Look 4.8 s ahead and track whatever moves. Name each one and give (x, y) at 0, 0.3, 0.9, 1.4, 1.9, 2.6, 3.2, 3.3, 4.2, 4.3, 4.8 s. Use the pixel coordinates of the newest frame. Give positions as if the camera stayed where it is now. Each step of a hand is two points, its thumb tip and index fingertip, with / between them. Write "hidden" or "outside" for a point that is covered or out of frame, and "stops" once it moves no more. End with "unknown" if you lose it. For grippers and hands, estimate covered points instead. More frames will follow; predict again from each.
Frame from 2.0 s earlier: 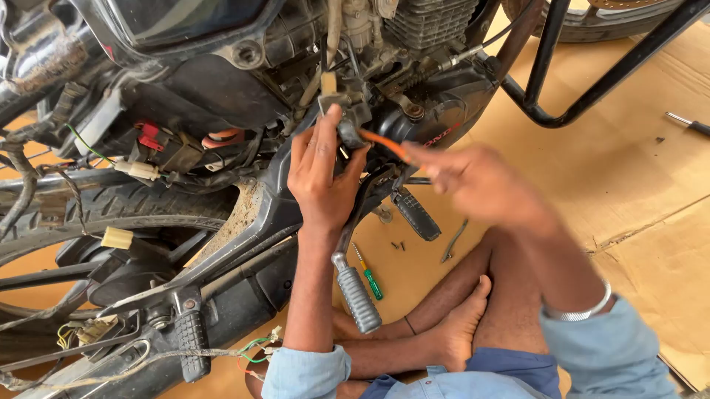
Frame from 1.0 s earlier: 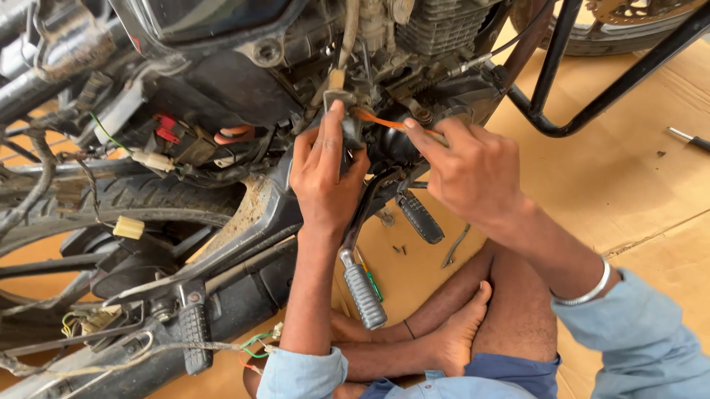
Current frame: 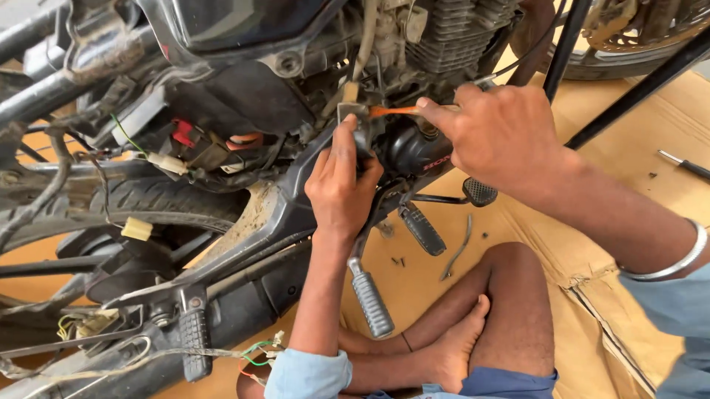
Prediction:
orange toothbrush: (408, 111) (437, 91) (399, 118) (380, 131) (395, 119) (461, 150) (521, 195) (546, 208) hidden hidden hidden
grey plastic carburetor cover: (355, 122) (355, 121) (355, 121) (346, 123) (353, 120) (374, 117) hidden hidden (379, 106) (378, 106) (379, 98)
left hand: (358, 158)/(343, 117) (356, 155)/(342, 112) (360, 153)/(343, 109) (357, 151)/(318, 113) (358, 157)/(331, 108) (386, 136)/(363, 83) (404, 97)/(438, 50) (400, 93)/(446, 52) (350, 92)/(352, 71) (348, 92)/(348, 69) (342, 92)/(336, 70)
right hand: (450, 128)/(419, 107) (471, 105)/(478, 87) (439, 154)/(415, 114) (422, 149)/(389, 127) (458, 138)/(410, 113) (497, 176)/(484, 155) (533, 229)/(539, 204) (558, 235)/(563, 213) (428, 178)/(432, 156) (393, 154)/(405, 125) (396, 106)/(409, 85)

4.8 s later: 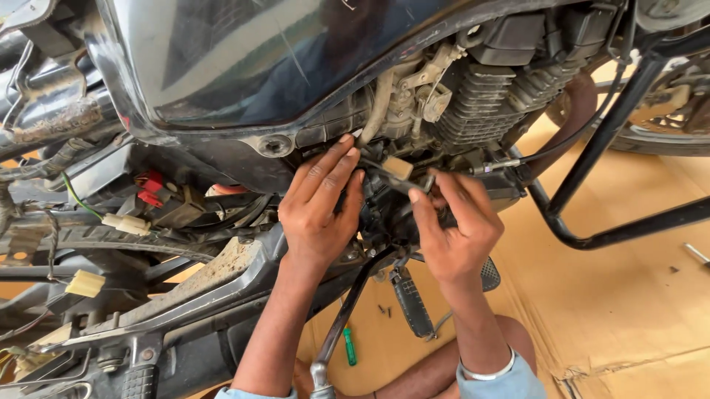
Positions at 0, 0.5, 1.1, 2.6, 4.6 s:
grey plastic carburetor cover: (397, 183) (435, 135) (450, 108) (428, 176) hidden
left hand: (356, 170)/(353, 149) (388, 163)/(403, 134) (404, 125)/(420, 85) (400, 193)/(404, 186) (209, 282)/(185, 259)
right hand: (415, 191)/(435, 171) (455, 126)/(469, 105) (437, 131)/(472, 83) (448, 190)/(453, 200) (294, 200)/(298, 164)

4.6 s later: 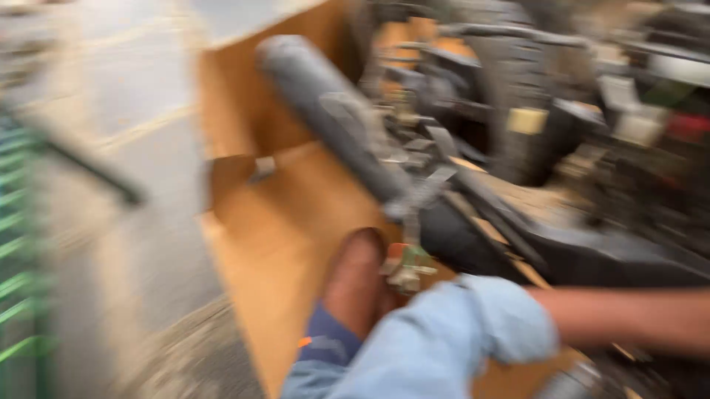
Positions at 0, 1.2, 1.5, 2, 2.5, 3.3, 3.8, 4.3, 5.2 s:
left hand: (509, 169)/(541, 140) outside outside outside outside outside outside outside outside
right hand: (631, 193)/(688, 177) outside outside outside outside outside outside outside outside

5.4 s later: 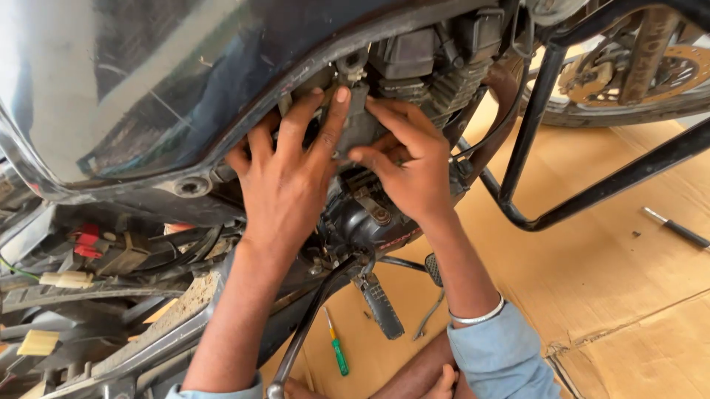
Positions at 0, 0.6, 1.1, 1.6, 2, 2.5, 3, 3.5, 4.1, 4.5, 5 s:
grey plastic carburetor cover: (357, 124) (351, 127) (349, 130) (358, 123) (357, 128) (357, 153) (357, 114) (356, 113) (355, 111) (353, 136) (362, 125)
left hand: (327, 153)/(341, 97) (314, 162)/(329, 115) (316, 163)/(312, 121) (335, 152)/(325, 116) (328, 154)/(333, 125) (316, 164)/(336, 150) (330, 147)/(330, 118) (325, 142)/(325, 109) (327, 144)/(318, 106) (321, 144)/(328, 129) (336, 147)/(333, 122)
right hand: (354, 145)/(369, 100) (332, 164)/(364, 112) (355, 167)/(384, 117) (347, 157)/(391, 107) (347, 156)/(385, 110) (357, 149)/(382, 136) (358, 144)/(391, 97) (356, 145)/(394, 95) (359, 140)/(397, 95) (360, 148)/(394, 127) (360, 145)/(401, 117)

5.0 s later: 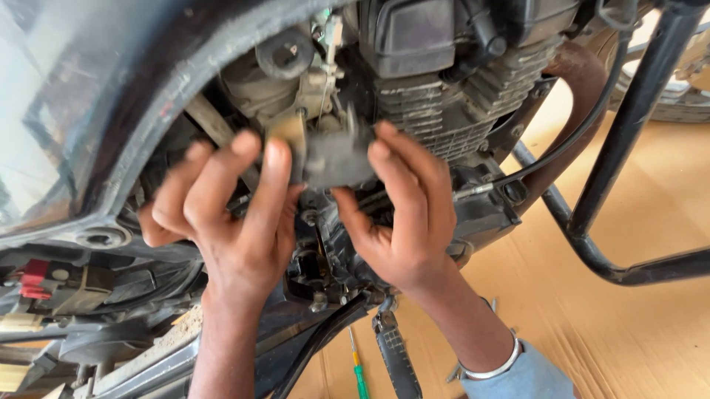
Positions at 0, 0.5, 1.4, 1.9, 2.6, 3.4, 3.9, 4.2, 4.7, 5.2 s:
grey plastic carburetor cover: (331, 155) (331, 129) (329, 134) (324, 133) (322, 136) (290, 156) (292, 146) (259, 172) (269, 162) (239, 166)
left hand: (299, 184)/(283, 153) (310, 173)/(267, 125) (285, 179)/(258, 127) (294, 179)/(274, 133) (298, 184)/(287, 145) (264, 200)/(256, 162) (209, 259)/(199, 229) (229, 247)/(133, 226) (227, 242)/(127, 206) (226, 245)/(125, 220)
right hand: (336, 179)/(379, 148) (334, 172)/(384, 115) (327, 182)/(372, 115) (355, 174)/(375, 119) (354, 147)/(358, 111) (290, 90)/(283, 93) (294, 95)/(297, 81) (236, 164)/(249, 101) (247, 148)/(259, 96) (226, 196)/(231, 94)

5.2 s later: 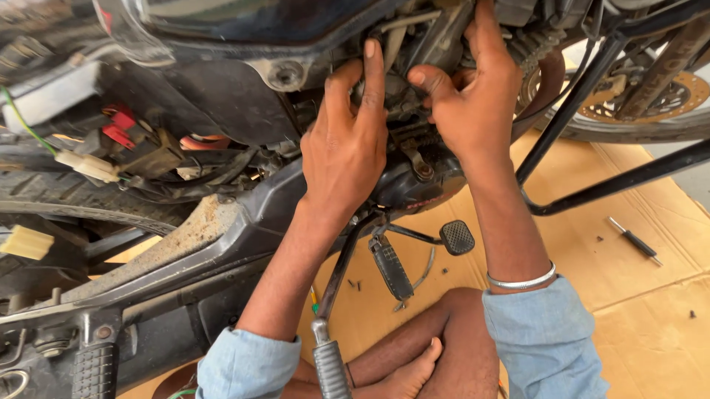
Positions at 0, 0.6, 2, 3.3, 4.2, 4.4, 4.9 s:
grey plastic carburetor cover: (439, 42) (437, 58) hidden hidden hidden hidden hidden
green-handled screwdriver: (315, 304) (315, 304) (315, 304) (316, 307) (352, 307) stops
left hand: (378, 112)/(372, 47) (358, 120)/(419, 75) (333, 351)/(336, 330) (341, 340)/(331, 323) (343, 329)/(332, 322) (346, 331)/(335, 323) (343, 324)/(337, 318)
right hand: (407, 67)/outside (431, 71)/(456, 37) (369, 255)/(377, 231) (360, 261)/(370, 239) (402, 262)/(409, 261) (419, 267)/(423, 262) (405, 280)/(400, 276)

